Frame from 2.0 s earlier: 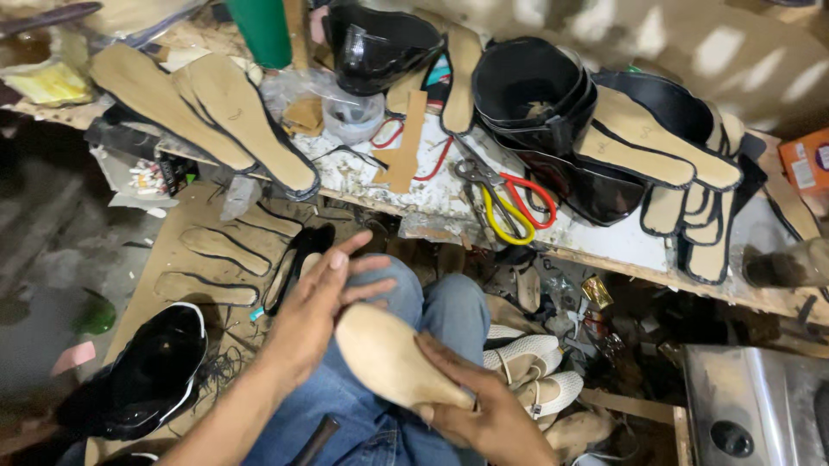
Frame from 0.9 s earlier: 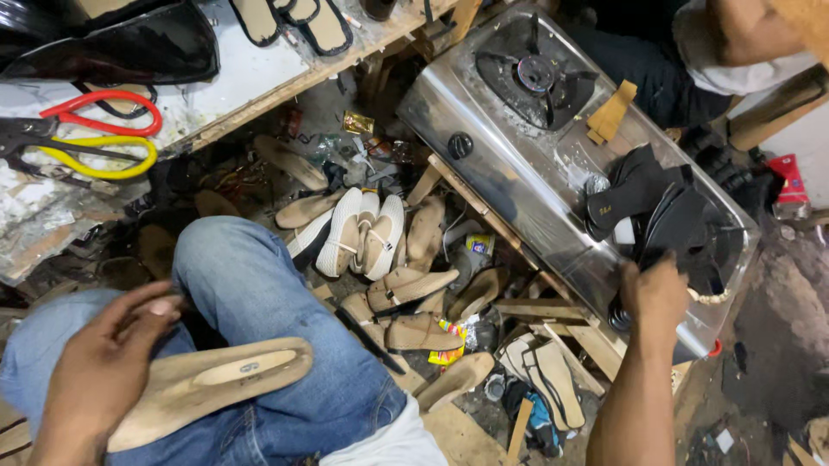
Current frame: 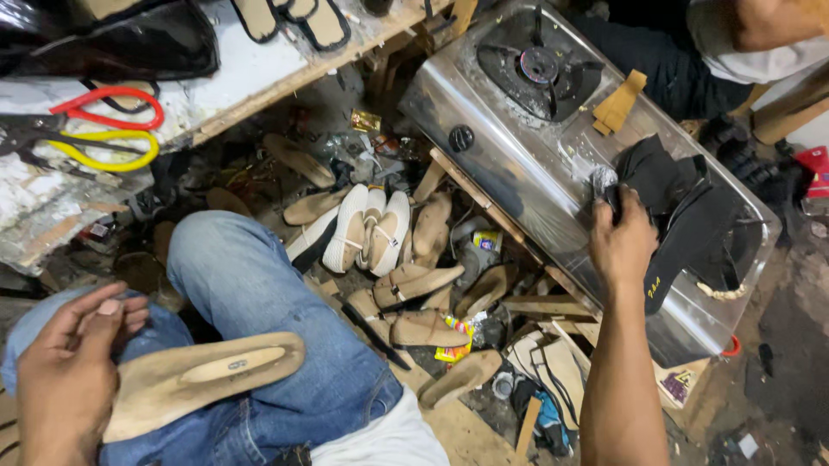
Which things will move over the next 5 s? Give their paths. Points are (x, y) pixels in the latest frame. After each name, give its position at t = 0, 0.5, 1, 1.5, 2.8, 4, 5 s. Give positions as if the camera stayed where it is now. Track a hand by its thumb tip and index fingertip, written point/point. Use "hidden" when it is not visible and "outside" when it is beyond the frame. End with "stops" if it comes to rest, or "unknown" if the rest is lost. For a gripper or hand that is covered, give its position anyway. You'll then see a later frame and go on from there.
wooden shoe last: (192, 381) (193, 380) (194, 379) (198, 377) (181, 325) (122, 347) (160, 327)
tan insole with black edging: hidden (636, 178) (651, 182) (561, 157) (151, 307) (102, 340) (148, 323)
stack of black insoles: (641, 179) (623, 188) (622, 184) (623, 176) hidden hidden hidden
left hand: (113, 305)/(122, 289) (114, 302)/(125, 289) (116, 305)/(123, 288) (138, 297)/(145, 280) (162, 335)/(172, 266) (90, 399)/(5, 353) (95, 353)/(76, 342)
right hand: (600, 197)/(624, 179) (656, 208)/(667, 185) (633, 208)/(675, 189) (563, 205)/(571, 191) (211, 285)/(219, 239) (136, 366)/(65, 311) (109, 179)/(61, 166)

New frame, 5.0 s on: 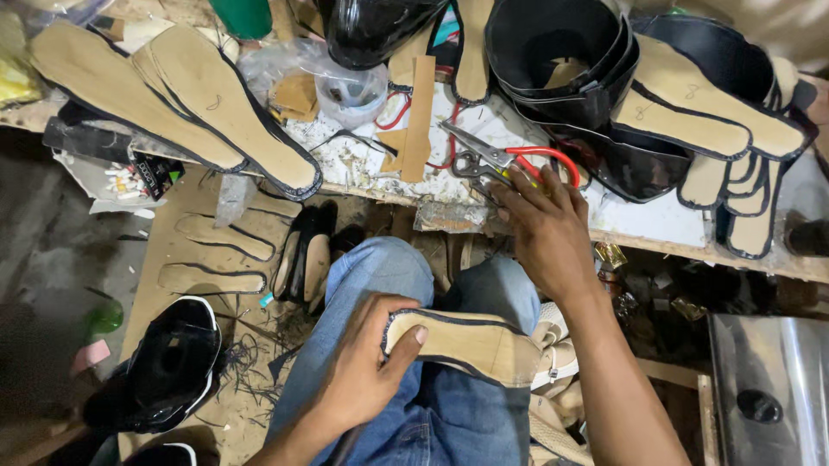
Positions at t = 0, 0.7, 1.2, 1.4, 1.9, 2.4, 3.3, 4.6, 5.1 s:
wooden shoe last: (466, 356) (467, 356) (462, 353) (463, 357) (458, 361) (446, 356) (446, 363) (467, 389) (455, 385)
tan insole with black edging: (461, 344) (462, 345) (458, 342) (457, 346) (462, 349) (459, 348) (455, 346) (468, 368) (458, 369)
hammer with black-wrapped handle: (343, 449) (343, 449) (343, 449) (343, 449) (343, 449) (343, 449) (343, 449) outside (520, 446)
right hand: (509, 215)/(496, 187) (499, 125)/(501, 122) (506, 210)/(522, 172) (497, 321)/(490, 308) (464, 340)/(464, 334) (451, 340)/(458, 333) (439, 380)/(461, 316) outside outside/(499, 411)

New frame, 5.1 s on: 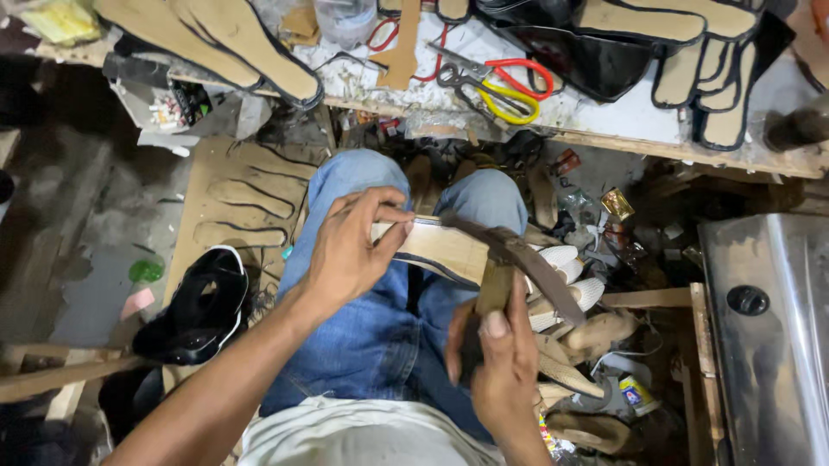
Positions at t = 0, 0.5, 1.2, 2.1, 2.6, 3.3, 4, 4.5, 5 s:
wooden shoe last: (440, 263) (435, 257) (429, 259) (456, 262) (403, 236) (422, 240) stops
tan insole with black edging: (443, 249) (439, 243) (438, 245) (453, 245) (420, 230) (441, 237) stops
hammer with black-wrapped handle: (492, 295) (477, 282) (445, 266) (384, 357) stops
left hand: (404, 227)/(397, 201) (399, 227)/(394, 203) (397, 228)/(388, 172) (403, 227)/(412, 199) (493, 289)/(517, 229) (494, 298)/(513, 247) (498, 292)/(518, 233) (499, 295)/(524, 238) (505, 274)/(512, 245)
right hand: (485, 309)/(476, 271) (477, 286)/(486, 236) (457, 283)/(467, 237) (505, 286)/(520, 267) (504, 257)/(515, 249) (480, 39)/(479, 30) (473, 42)/(486, 26) (560, 247)/(557, 233) (525, 267)/(531, 248)

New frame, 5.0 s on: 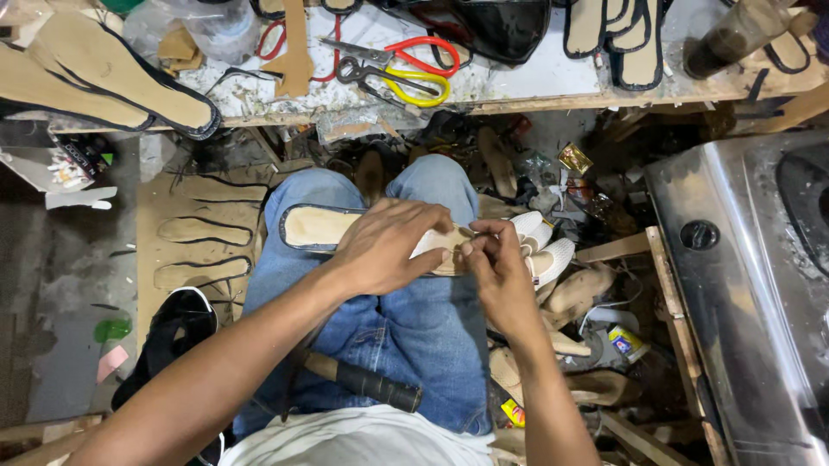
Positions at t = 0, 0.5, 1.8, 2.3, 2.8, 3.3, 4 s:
wooden shoe last: (350, 242) (342, 241) (336, 242) stops
hammer with black-wrapped handle: (341, 371) (341, 371) (482, 301) (506, 297) (481, 300) (513, 300) (503, 304)
left hand: (444, 262)/(446, 231) (436, 253)/(437, 245) (431, 251)/(434, 242) (432, 252)/(430, 244) (429, 254)/(428, 244) (428, 251)/(431, 215) (428, 276)/(429, 215)
right hand: (468, 249)/(471, 227) (448, 244)/(463, 230) (481, 322)/(497, 286) (495, 321)/(525, 283) (483, 321)/(506, 285) (498, 316)/(522, 280) (498, 319)/(522, 280)

